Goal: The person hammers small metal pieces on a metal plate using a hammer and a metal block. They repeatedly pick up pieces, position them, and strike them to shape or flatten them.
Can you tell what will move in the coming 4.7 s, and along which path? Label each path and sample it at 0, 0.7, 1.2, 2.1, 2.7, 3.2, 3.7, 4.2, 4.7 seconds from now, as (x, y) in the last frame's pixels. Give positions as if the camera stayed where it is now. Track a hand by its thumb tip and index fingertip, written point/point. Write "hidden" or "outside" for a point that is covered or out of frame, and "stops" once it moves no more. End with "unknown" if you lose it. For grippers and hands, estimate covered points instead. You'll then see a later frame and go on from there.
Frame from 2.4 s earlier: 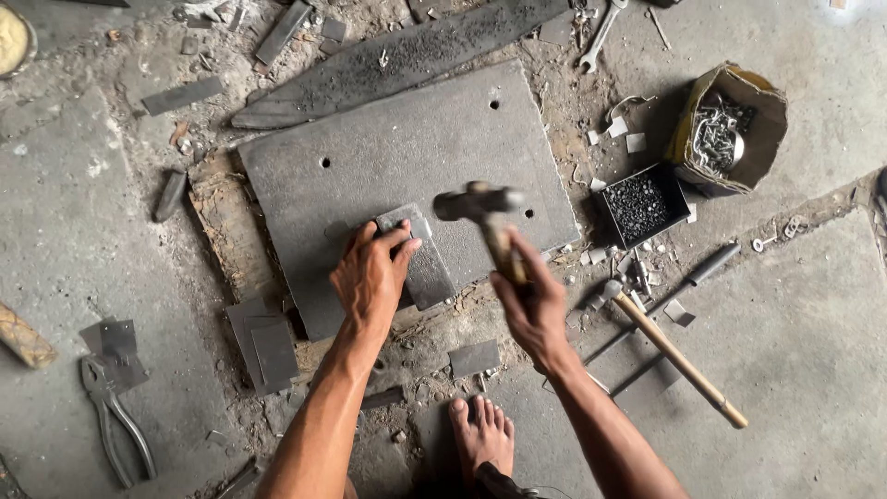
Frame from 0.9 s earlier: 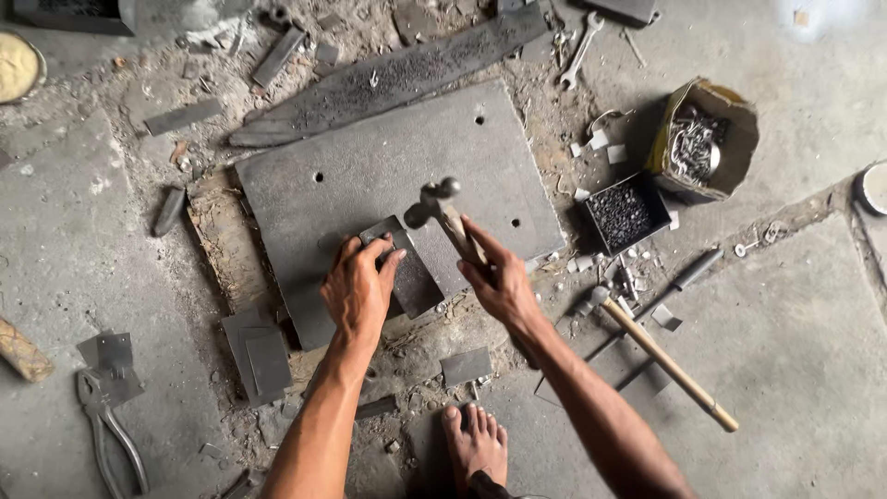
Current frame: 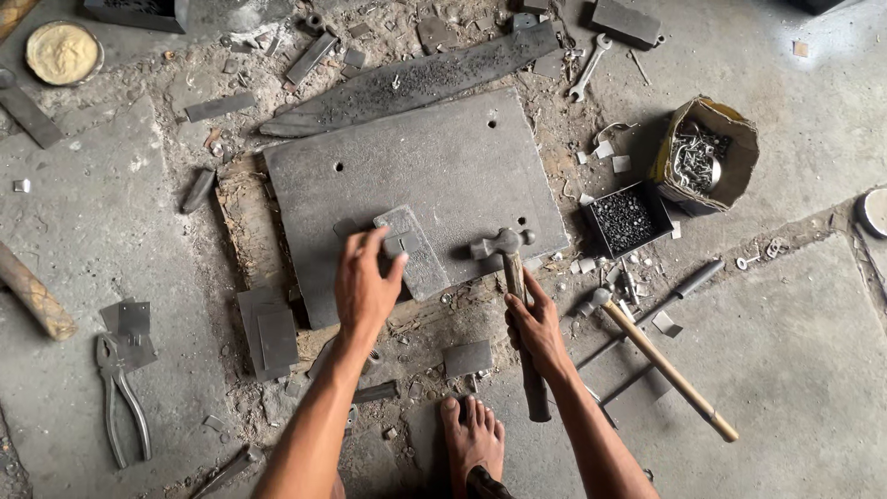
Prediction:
large ball-peen hammer: (520, 305) (520, 305) (512, 290) (500, 270) (479, 241) (486, 239) (490, 247) (474, 235) (472, 258)
small slotted metal piece: (402, 244) (400, 233) (397, 234) (398, 234) (397, 235) (395, 234) (390, 229) (391, 231) (387, 238)
left hand: (397, 254)/(382, 240) (410, 246)/(395, 226) (409, 244)/(394, 225) (409, 248)/(395, 232) (405, 240)/(391, 227) (403, 239)/(387, 228) stops
right hand: (509, 298)/(525, 265) (509, 299)/(526, 265) (498, 298)/(516, 257) (485, 283)/(500, 239) (477, 265)/(482, 225) (478, 246)/(492, 200) (476, 256)/(490, 213) (465, 238)/(475, 192) (468, 269)/(471, 227)

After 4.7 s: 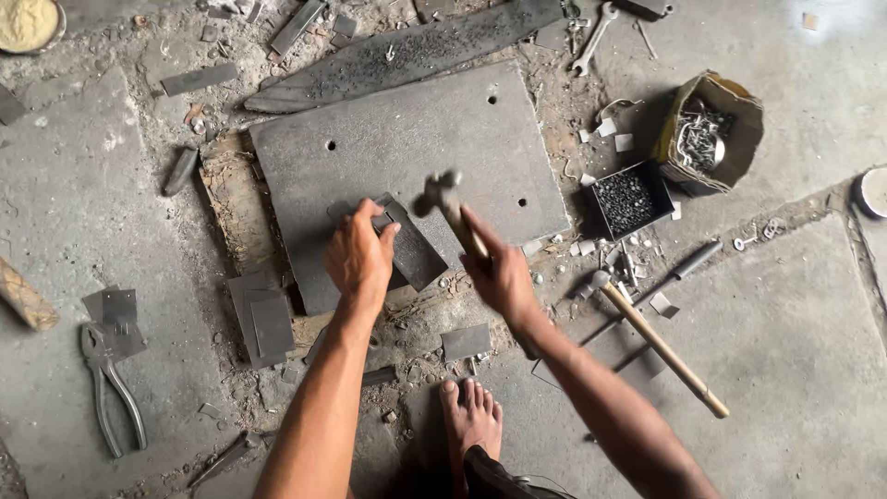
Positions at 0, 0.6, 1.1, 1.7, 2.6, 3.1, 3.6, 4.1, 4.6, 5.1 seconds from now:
large ball-peen hammer: (473, 245) (541, 341) stops
rectangular metal block: (410, 245) (410, 245) (410, 245) (410, 245) (406, 255) (452, 206) (447, 204) (457, 198) (449, 202) (449, 202)
small slotted metal piece: (383, 222) (407, 233) (459, 302) (624, 282) (627, 213) stops
left hand: (395, 226)/(376, 210) (403, 254)/(378, 237) (449, 307)/(446, 294) (384, 276)/(335, 241) (402, 275)/(357, 235) (435, 243)/(413, 205) (286, 328)/(236, 330) (290, 334)/(251, 333) (266, 319)/(244, 304) (358, 273)/(344, 246)
right hand: (468, 256)/(472, 212) (499, 303)/(495, 292) (469, 305)/(470, 287) (631, 274)/(624, 266) (657, 254)/(650, 251) (515, 270)/(511, 259) (444, 255)/(473, 219) (450, 230)/(486, 195) (347, 263)/(346, 214) (404, 305)/(400, 260)

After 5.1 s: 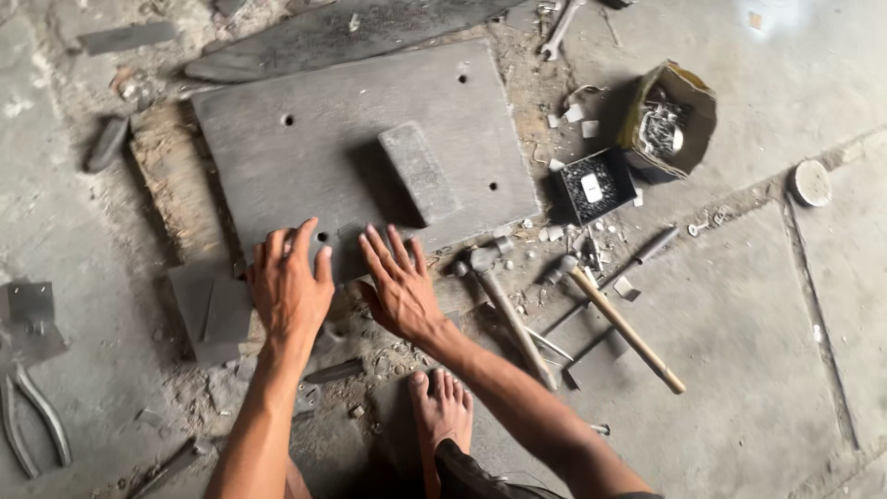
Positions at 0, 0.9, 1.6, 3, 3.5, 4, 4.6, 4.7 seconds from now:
large ball-peen hammer: (510, 316) (512, 312) (493, 323) (493, 323) (493, 323) (493, 323) (494, 336) (495, 344)
small square metal piece: (313, 187) (313, 187) (313, 187) (346, 240) stops
short steel chisel: (334, 371) (334, 371) hidden (333, 247) (334, 245) (336, 244) (318, 199) (334, 212)
left hand: (327, 250)/(312, 221) (344, 249)/(335, 237) (333, 387)/(347, 363) (347, 247)/(343, 223) (352, 248)/(342, 225) (355, 244)/(337, 224) (328, 208)/(327, 185) (337, 215)/(337, 190)
right hand: (374, 284)/(371, 238) (518, 342)/(530, 328) (403, 302)/(403, 273) (380, 274)/(365, 227) (398, 286)/(372, 240) (457, 365)/(445, 346) (489, 362)/(500, 324) (487, 367)/(486, 335)

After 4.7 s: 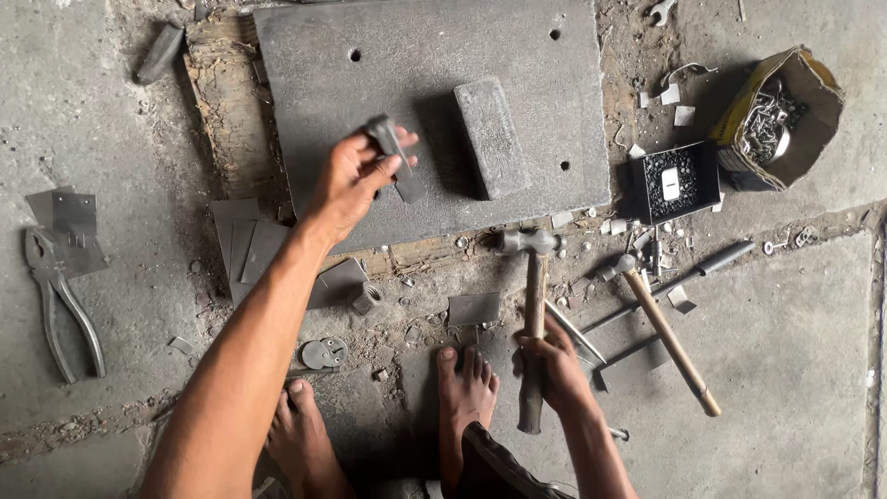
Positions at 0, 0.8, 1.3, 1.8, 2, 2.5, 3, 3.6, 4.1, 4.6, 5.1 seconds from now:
large ball-peen hammer: (534, 316) (545, 313) (561, 291) (793, 312) (514, 236) (554, 282) (547, 285) (510, 220) (515, 257) (486, 263) (480, 268)
short steel chisel: (392, 152) (411, 148) (413, 151) (432, 166) (428, 166) (378, 148) (386, 149) (418, 160) (360, 157) (368, 146) (346, 148)
left hand: (395, 157)/(398, 128) (413, 162)/(419, 149) (417, 163)/(423, 149) (422, 174)/(432, 154) (424, 164)/(433, 156) (394, 157)/(393, 139) (399, 158)/(397, 143) (416, 173)/(415, 151) (380, 160)/(381, 146) (385, 157)/(384, 139) (366, 158)/(362, 136)
right hand: (523, 339)/(525, 306) (526, 347)/(530, 331) (538, 328)/(542, 314) (664, 278)/(615, 285) (520, 273)/(532, 268) (532, 314)/(537, 306) (524, 317)/(531, 298) (540, 275)/(545, 287) (500, 293)/(504, 285) (473, 298)/(479, 293) (467, 304)/(467, 296)

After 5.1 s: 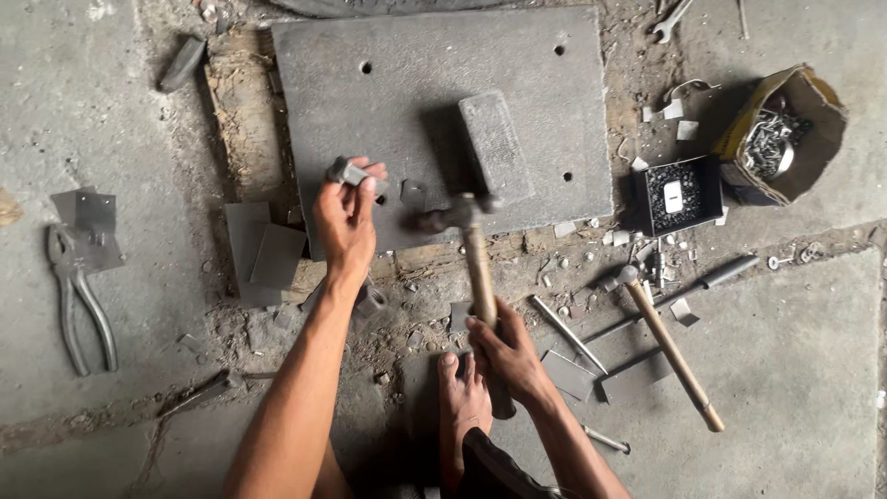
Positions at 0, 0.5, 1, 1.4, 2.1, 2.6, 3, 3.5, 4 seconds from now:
large ball-peen hammer: (481, 288) (546, 309) (781, 337) (498, 263) (556, 295) (599, 277) (497, 257) (559, 285) (558, 287)
short steel chisel: (352, 175) (385, 166) (400, 171) (416, 188) (381, 164) (390, 169) (407, 185) (373, 159) (387, 165)
left hand: (371, 184)/(367, 163) (399, 179)/(399, 161) (406, 182)/(404, 167) (413, 192)/(423, 175) (395, 177)/(395, 161) (399, 179)/(400, 169) (407, 190)/(413, 175) (391, 170)/(393, 156) (398, 177)/(399, 165)
right hand: (469, 324)/(468, 316) (528, 348)/(529, 332) (675, 357)/(689, 337) (509, 310)/(522, 300) (535, 334)/(539, 319) (578, 326)/(578, 320) (511, 291)/(524, 289) (545, 325)/(548, 314) (545, 326)/(548, 316)

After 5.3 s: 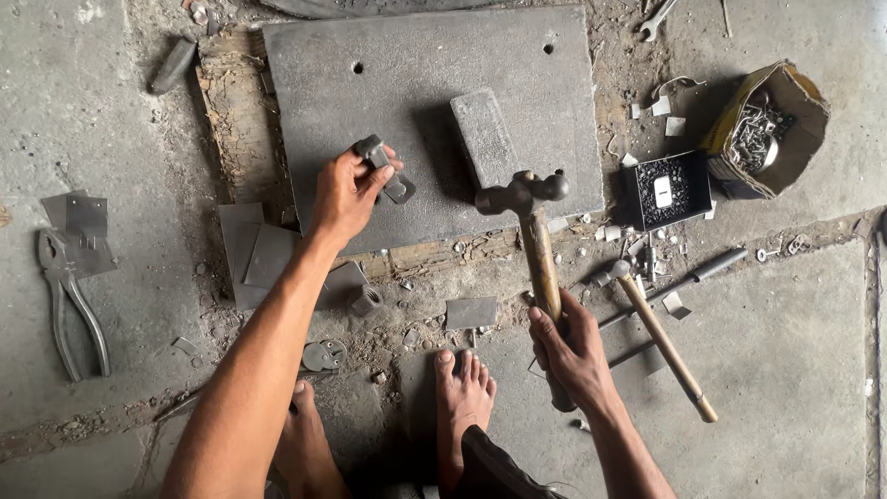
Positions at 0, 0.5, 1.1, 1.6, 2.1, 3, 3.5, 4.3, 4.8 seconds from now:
large ball-peen hammer: (543, 274) (548, 263) (482, 254) (550, 287) (532, 294) (536, 285) (762, 327) (539, 269) (565, 260)
short steel chisel: (377, 158) (384, 161) (374, 153) (364, 146) (379, 170) (380, 152) (411, 168) (372, 141) (382, 145)
left hand: (389, 170)/(392, 154) (393, 173)/(395, 159) (394, 187)/(411, 180) (386, 158)/(391, 146) (393, 178)/(396, 165) (393, 166)/(395, 153) (406, 176)/(403, 160) (390, 154)/(390, 142) (395, 158)/(393, 150)
right hand: (530, 311)/(530, 308) (540, 306)/(543, 295) (498, 297)/(508, 301) (536, 319)/(535, 312) (522, 325)/(521, 327) (525, 322)/(528, 312) (646, 316)/(614, 303) (528, 309)/(528, 301) (557, 305)/(558, 292)

